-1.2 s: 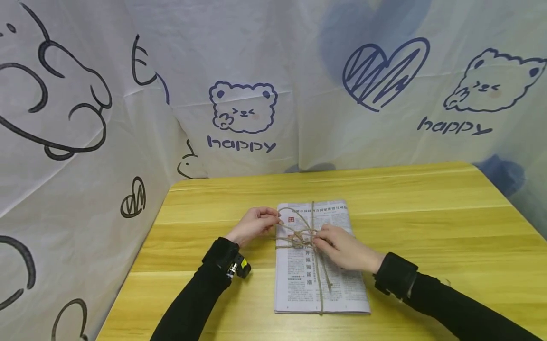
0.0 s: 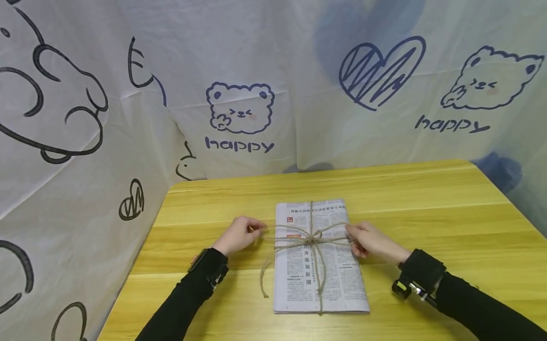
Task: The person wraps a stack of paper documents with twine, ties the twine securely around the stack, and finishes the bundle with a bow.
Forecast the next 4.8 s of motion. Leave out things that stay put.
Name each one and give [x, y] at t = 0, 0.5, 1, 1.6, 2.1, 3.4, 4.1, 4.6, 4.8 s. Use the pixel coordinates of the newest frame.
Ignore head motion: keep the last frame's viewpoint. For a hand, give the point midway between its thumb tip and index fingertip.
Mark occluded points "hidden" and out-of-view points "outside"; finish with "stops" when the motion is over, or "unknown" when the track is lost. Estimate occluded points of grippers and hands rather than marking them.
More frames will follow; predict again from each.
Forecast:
left hand: [263, 226] [260, 231] [269, 226] [278, 232] [278, 235] [288, 234] [274, 236] [264, 241] [261, 241]
right hand: [344, 231] [348, 231] [339, 225] [318, 261] [327, 264] [344, 248] [355, 230] [357, 231] [359, 233]

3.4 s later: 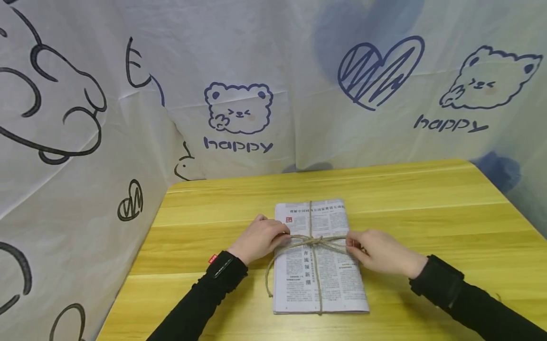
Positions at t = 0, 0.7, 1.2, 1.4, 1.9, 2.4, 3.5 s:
left hand: [287, 234] [273, 236] [263, 241] [260, 241] [258, 242] [256, 234] [256, 231]
right hand: [343, 248] [354, 230] [357, 231] [359, 233] [361, 235] [365, 227] [366, 238]

